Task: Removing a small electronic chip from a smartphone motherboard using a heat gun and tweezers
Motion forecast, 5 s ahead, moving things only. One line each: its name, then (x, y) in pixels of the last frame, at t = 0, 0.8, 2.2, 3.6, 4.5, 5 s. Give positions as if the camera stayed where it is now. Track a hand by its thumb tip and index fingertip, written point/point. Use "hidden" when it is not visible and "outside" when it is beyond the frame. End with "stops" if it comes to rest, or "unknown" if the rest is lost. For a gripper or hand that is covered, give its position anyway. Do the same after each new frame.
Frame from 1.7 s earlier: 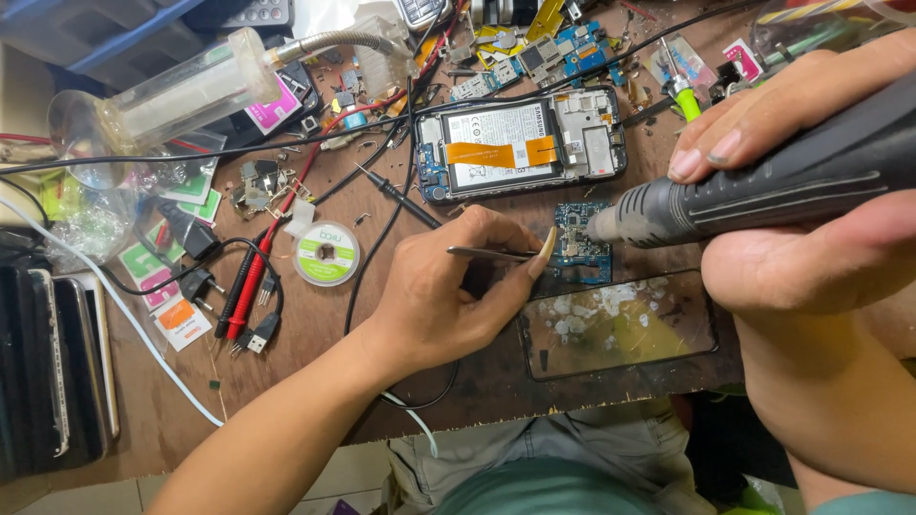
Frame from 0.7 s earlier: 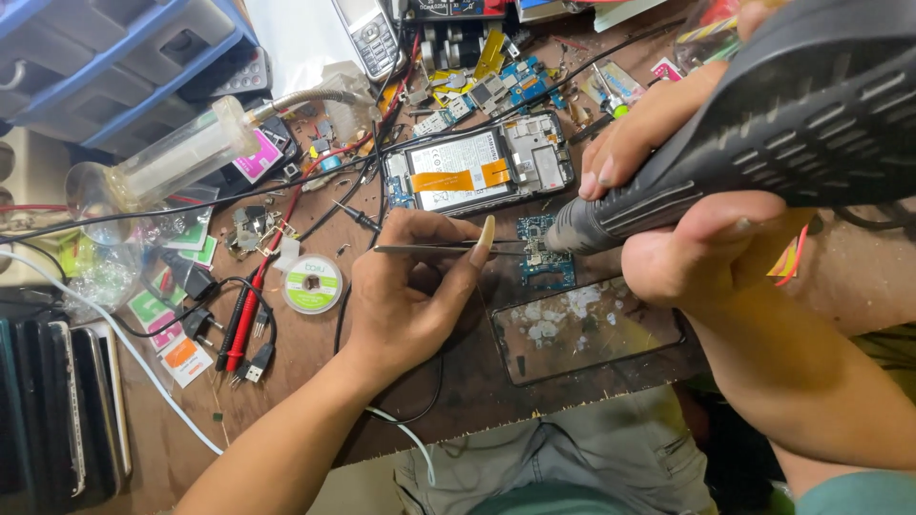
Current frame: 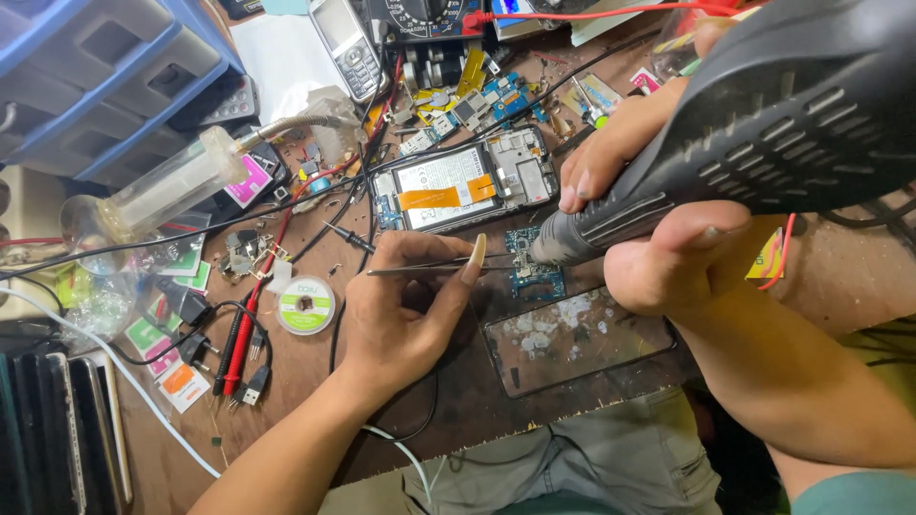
black heat gun: (744, 136) (770, 134) (670, 175) (712, 148) (744, 141) (685, 169)
right hand: (683, 202)/(687, 50) (695, 220)/(629, 118) (687, 245)/(630, 93) (699, 223)/(695, 98) (721, 219)/(708, 24) (710, 220)/(636, 119)

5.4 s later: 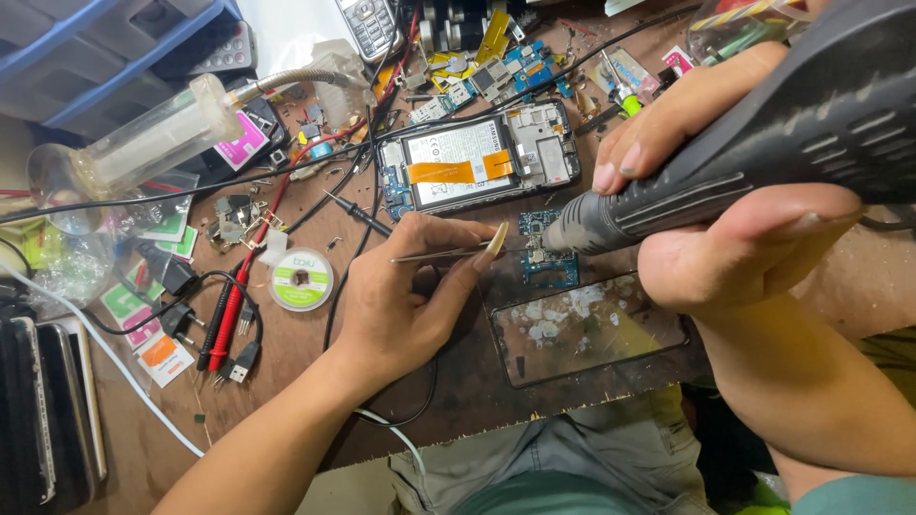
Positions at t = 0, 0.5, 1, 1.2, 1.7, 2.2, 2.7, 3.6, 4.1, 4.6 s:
right hand: (819, 207)/(675, 105) (811, 223)/(681, 100) (813, 218)/(736, 38) (802, 213)/(766, 3) (784, 217)/outside (791, 220)/outside (782, 210)/(770, 9) (784, 215)/(753, 19) (783, 217)/(769, 5) (781, 220)/(747, 22)

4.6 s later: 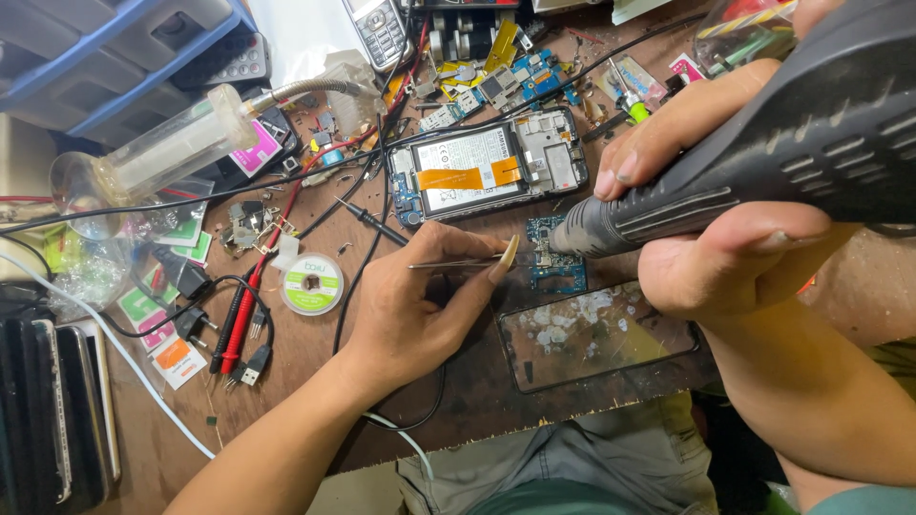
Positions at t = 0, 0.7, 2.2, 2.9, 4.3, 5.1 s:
right hand: (789, 226)/(754, 32) (785, 249)/(771, 27) (787, 234)/(702, 61) (791, 232)/(684, 85) (799, 234)/(654, 134) (789, 246)/(767, 30)

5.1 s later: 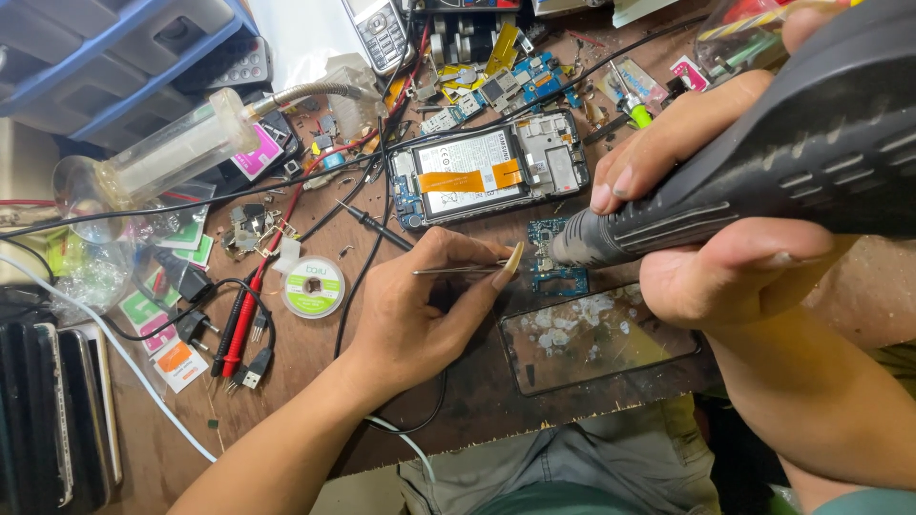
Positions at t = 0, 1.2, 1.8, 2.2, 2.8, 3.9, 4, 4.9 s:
black heat gun: (764, 169) (767, 164) (773, 165) (791, 155) (780, 165) (777, 161) (772, 163) (769, 159)
right hand: (791, 250)/(768, 33) (780, 233)/(768, 42) (763, 236)/(777, 30) (789, 229)/(736, 63) (784, 239)/(783, 30) (795, 233)/(692, 94) (786, 241)/(727, 60) (797, 237)/(672, 105)

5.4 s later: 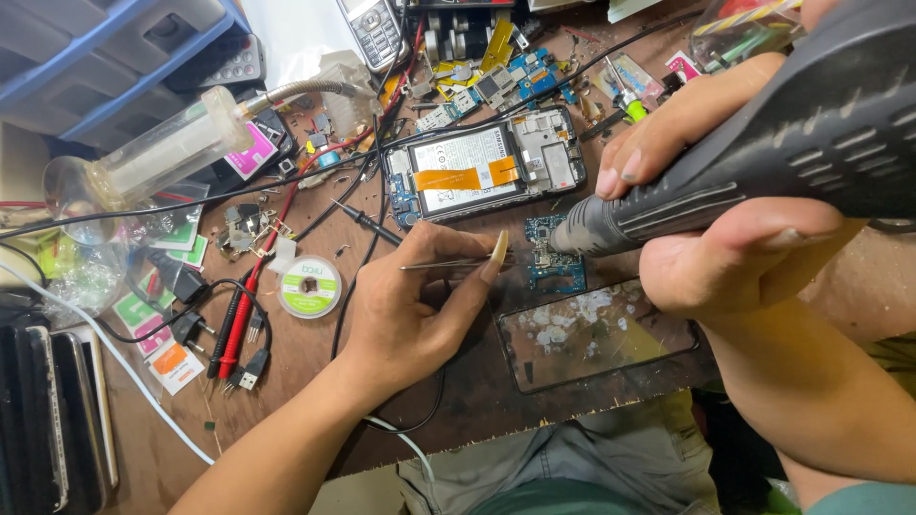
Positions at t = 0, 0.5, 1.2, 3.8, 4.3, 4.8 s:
right hand: (780, 230)/(698, 65) (786, 233)/(780, 9) (792, 227)/(751, 32) unknown

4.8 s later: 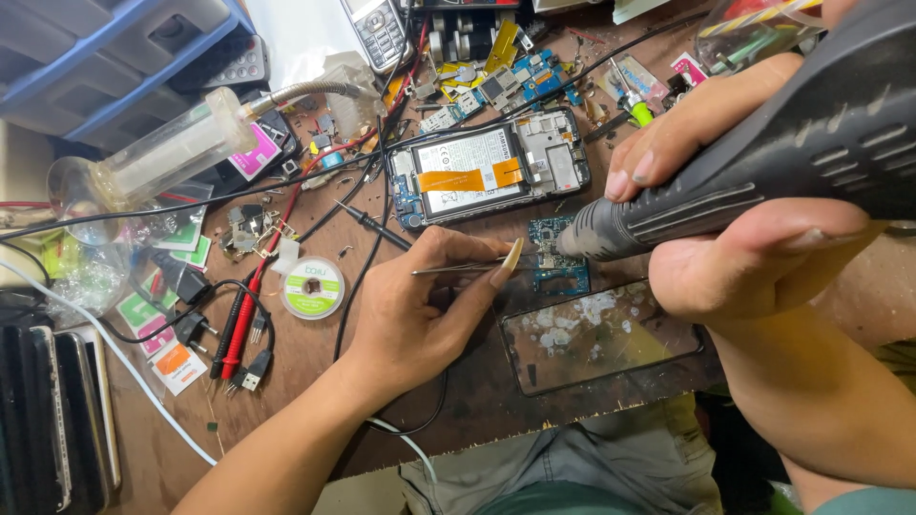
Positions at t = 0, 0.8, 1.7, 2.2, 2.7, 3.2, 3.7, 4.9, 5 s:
right hand: (818, 228)/(797, 9) (812, 217)/(803, 6) (812, 229)/(789, 7) (803, 219)/(795, 3) (815, 220)/(810, 2) (806, 215)/(800, 5) (812, 221)/(798, 6) (815, 214)/(793, 29) (819, 215)/(797, 19)

